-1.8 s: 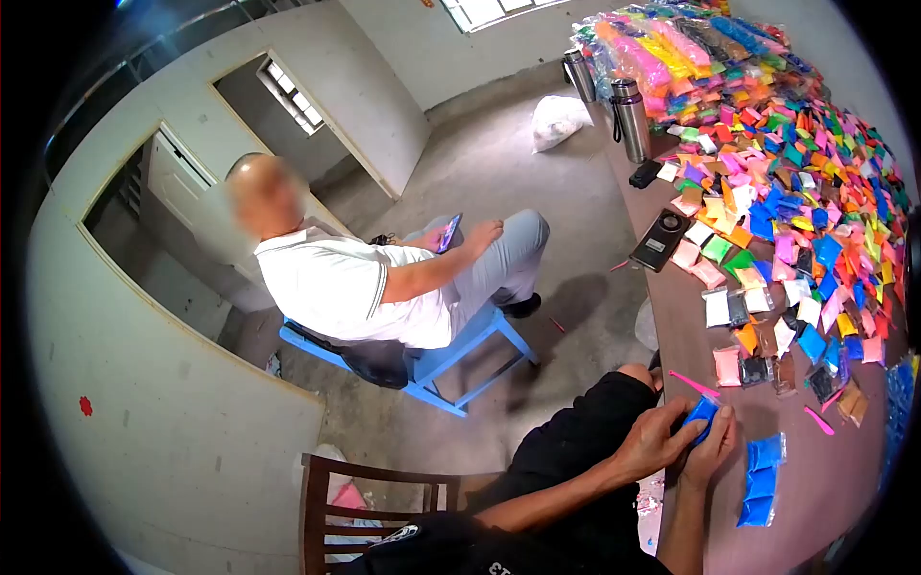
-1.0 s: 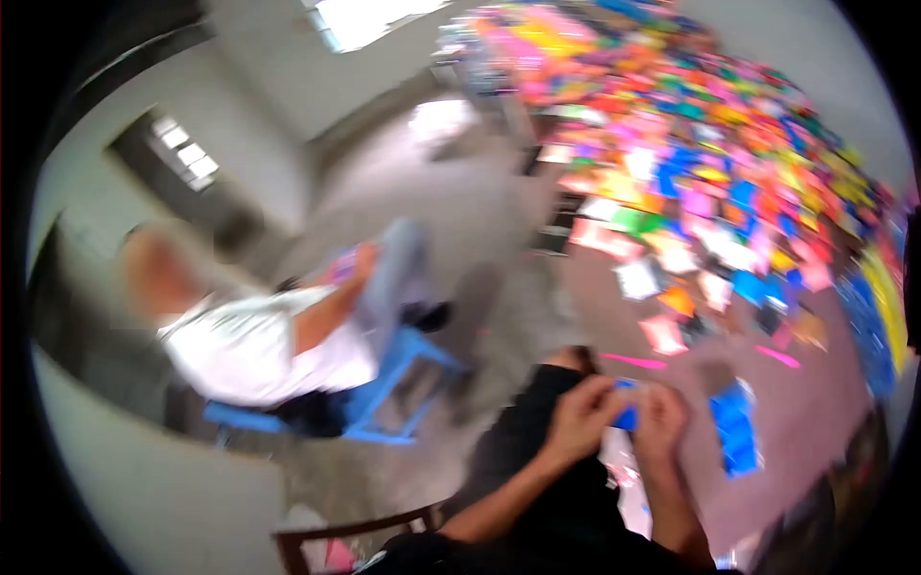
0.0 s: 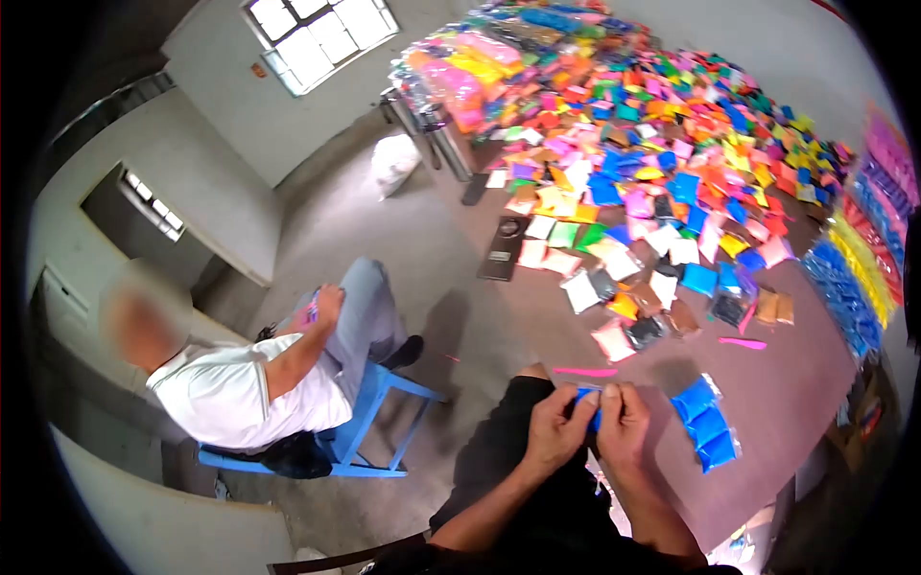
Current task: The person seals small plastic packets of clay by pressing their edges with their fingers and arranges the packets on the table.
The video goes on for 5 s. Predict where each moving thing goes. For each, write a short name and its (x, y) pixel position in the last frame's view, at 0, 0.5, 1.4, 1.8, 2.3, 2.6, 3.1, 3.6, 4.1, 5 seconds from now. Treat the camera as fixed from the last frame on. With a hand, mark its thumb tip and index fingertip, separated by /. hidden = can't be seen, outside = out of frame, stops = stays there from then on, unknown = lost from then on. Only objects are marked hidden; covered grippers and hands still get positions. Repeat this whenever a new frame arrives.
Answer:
blue clay packet: (589, 408) (588, 410) (592, 403) (582, 412) (571, 420) (572, 423) (582, 422) (589, 438) (610, 425) (616, 422)
left hand: (593, 397)/(592, 399) (590, 399)/(591, 396) (593, 416)/(593, 409) (579, 407)/(583, 404) (568, 402)/(575, 400) (565, 408)/(571, 405) (582, 422)/(588, 413) (589, 411)/(593, 420) (608, 421)/(602, 428) (615, 432)/(599, 437)
right hand: (611, 389)/(604, 399) (607, 390)/(603, 403) (610, 389)/(605, 405) (596, 395)/(594, 404) (585, 403)/(585, 408) (593, 400)/(590, 410) (603, 404)/(598, 419) (608, 412)/(610, 426) (636, 406)/(635, 420) (643, 403)/(640, 421)

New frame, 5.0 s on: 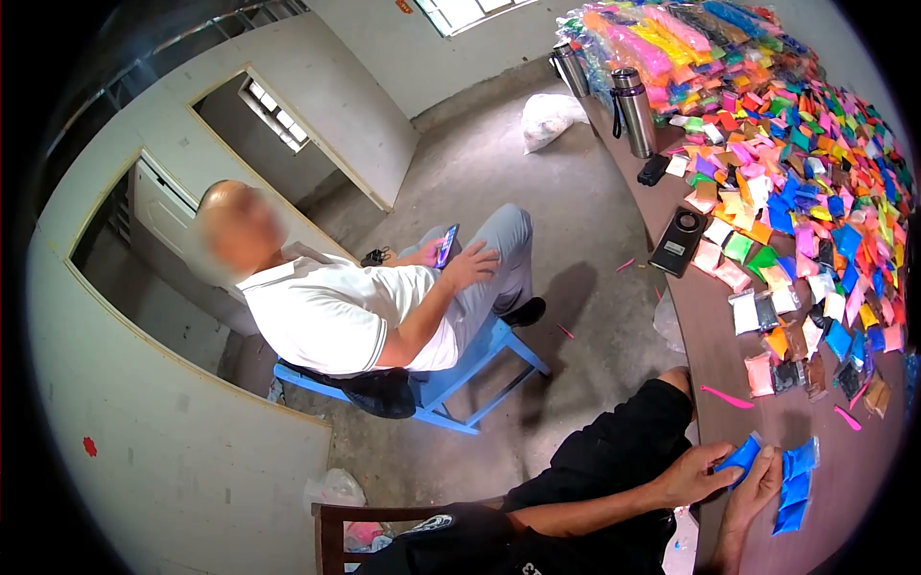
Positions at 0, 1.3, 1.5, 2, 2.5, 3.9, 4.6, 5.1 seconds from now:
left hand: (739, 470)/(721, 471) (736, 451)/(735, 447) (739, 449)/(737, 448) (733, 454)/(730, 456) (735, 461)/(732, 461) (736, 475)/(749, 439) (736, 441)/(740, 434) (734, 437)/(735, 434)
right hand: (767, 449)/(755, 465) (761, 444)/(754, 448) (754, 447)/(747, 456) (751, 448)/(747, 454) (760, 447)/(750, 451) (755, 447)/(757, 438) (741, 447)/(744, 442) (744, 448)/(747, 441)

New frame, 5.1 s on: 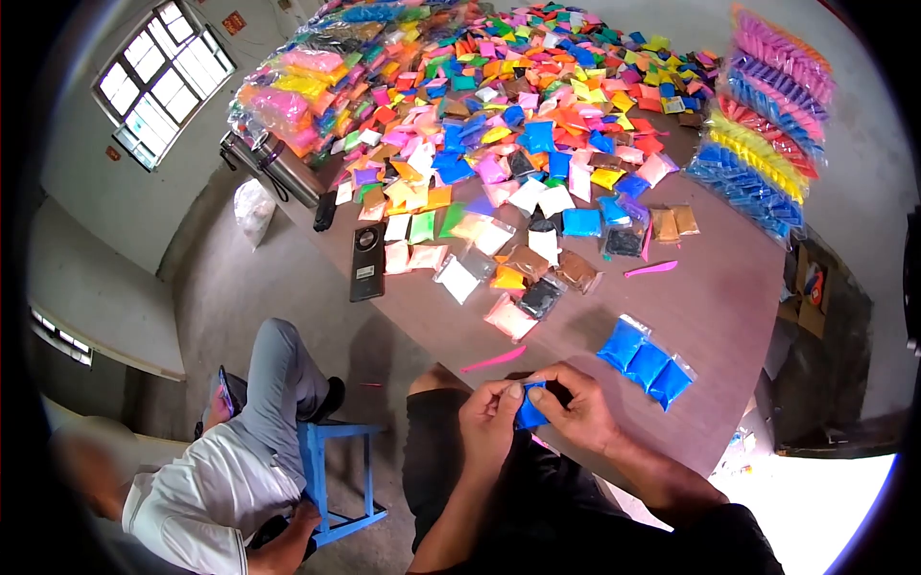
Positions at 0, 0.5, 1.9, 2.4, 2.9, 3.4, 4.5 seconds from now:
blue clay packet: (530, 405) (530, 400) (530, 375) (543, 379) (534, 388) (531, 402) (537, 400)
left hand: (518, 391)/(520, 386) (521, 391)/(523, 386) (528, 395)/(526, 377) (530, 400)/(528, 383) (529, 391)/(531, 380) (528, 381)/(531, 375) (486, 359)/(480, 349)
right hand: (537, 391)/(536, 384) (537, 389)/(536, 377) (542, 388)/(541, 362) (555, 381)/(553, 365) (544, 384)/(544, 373) (542, 378)/(543, 377) (550, 398)/(557, 375)

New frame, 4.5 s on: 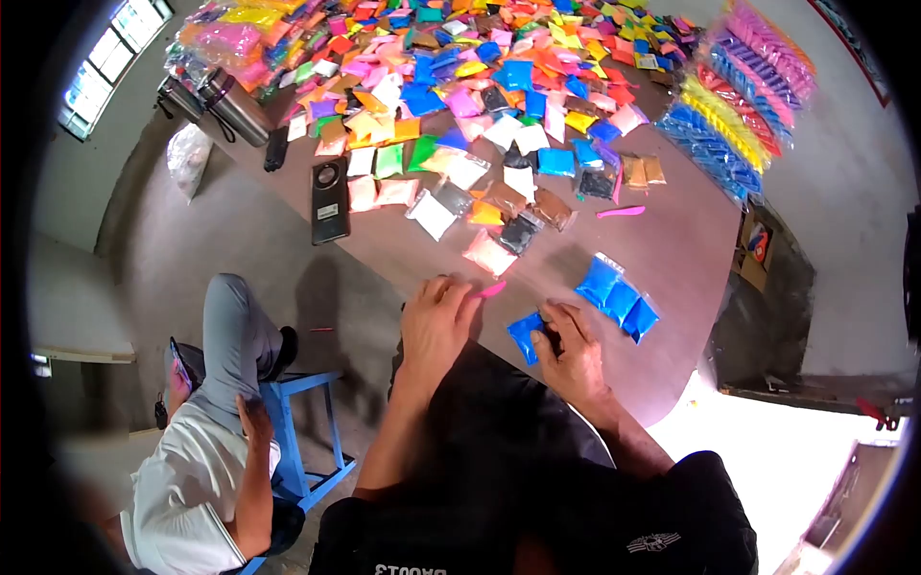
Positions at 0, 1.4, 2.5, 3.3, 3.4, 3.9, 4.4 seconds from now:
blue clay packet: (527, 336) (526, 335) (527, 335) (534, 340) (532, 339) (557, 339) (562, 334)
pink plastic sculpting tool: (488, 290) (515, 309) (512, 337) (539, 325) (524, 310) (529, 328) (564, 331)
left hand: (475, 298)/(469, 288) (502, 315)/(500, 313) (502, 344)/(497, 341) (528, 329)/(526, 328) (512, 318)/(507, 318) (519, 334)/(514, 332) (542, 340)/(534, 335)
right hand: (539, 335)/(545, 312) (543, 363)/(541, 344) (544, 363)/(541, 345) (546, 364)/(541, 350) (547, 364)/(544, 350) (565, 363)/(579, 340) (571, 363)/(573, 347)

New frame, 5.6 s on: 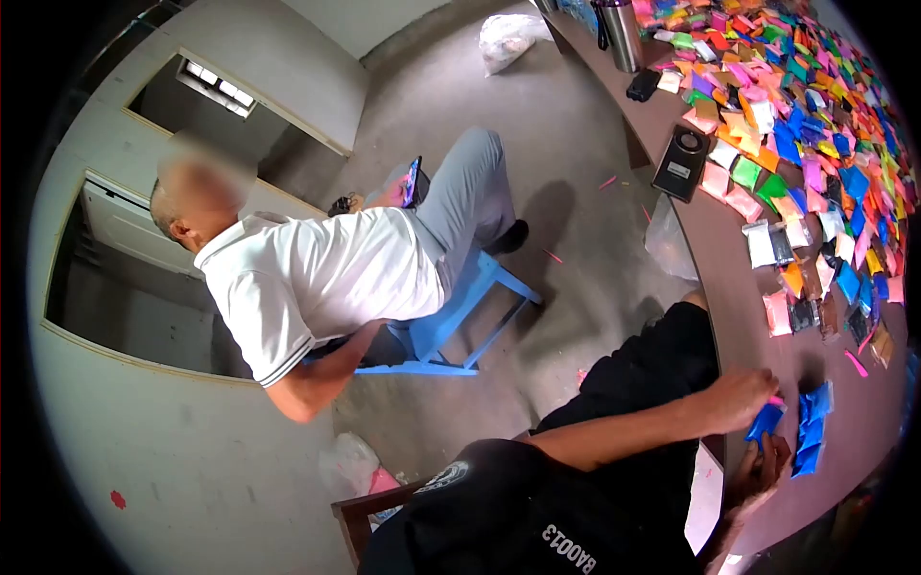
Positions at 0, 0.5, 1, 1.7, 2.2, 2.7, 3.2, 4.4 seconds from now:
blue clay packet: (766, 420) (767, 418) (764, 423) (775, 451) (808, 445) (812, 441) stops
pink plastic sculpting tool: (774, 401) (767, 392) (775, 415) (769, 374) (770, 370) (771, 371) (782, 371) hidden
blue clay packet: (855, 183) (855, 183) (855, 183) (855, 183) (855, 183) (855, 183) (855, 183) (866, 306)
left hand: (761, 401)/(760, 393) (754, 393)/(754, 385) (767, 409)/(767, 404) (764, 376)/(762, 370) (763, 374)/(762, 367) (763, 374)/(762, 368) (776, 375)/(780, 369) (776, 375)/(782, 367)
right hand: (759, 448)/(765, 437) (759, 446)/(767, 435) (753, 446)/(764, 439) (759, 477)/(777, 469) (802, 449)/(816, 445) (804, 449)/(819, 445) (856, 395)/(860, 389) (875, 320)/(865, 319)

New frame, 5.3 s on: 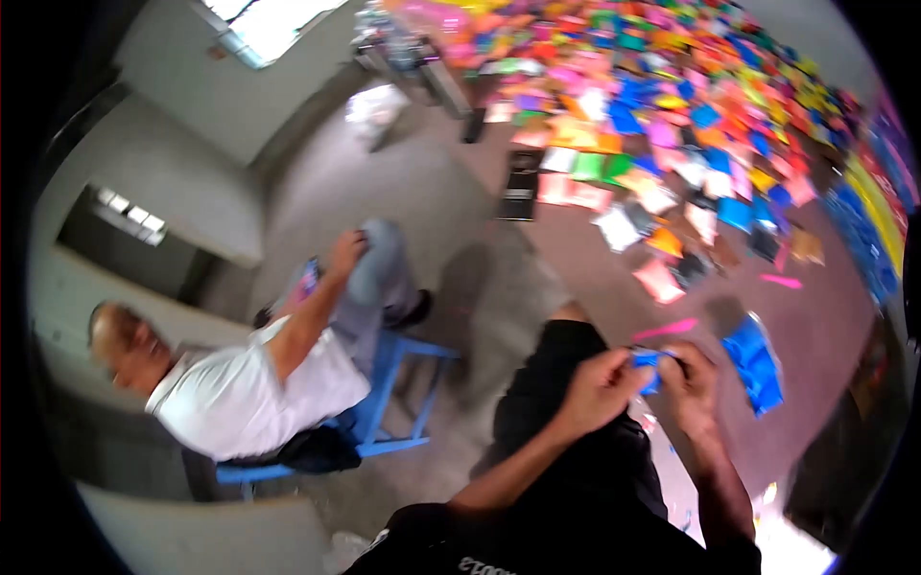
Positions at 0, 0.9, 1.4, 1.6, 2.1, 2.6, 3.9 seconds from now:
blue clay packet: (646, 369) (661, 379) (661, 381) (662, 386) (659, 391) (649, 401) (645, 369)
left hand: (644, 370)/(639, 376) (664, 380)/(647, 389) (673, 392)/(653, 402) (670, 392)/(652, 403) (661, 387)/(641, 399) (654, 380)/(643, 389) (650, 382)/(639, 375)
right hand: (661, 363)/(660, 357) (682, 357)/(669, 365) (684, 361)/(676, 378) (683, 360)/(675, 372) (678, 364)/(672, 371) (669, 370)/(670, 379) (678, 364)/(680, 359)

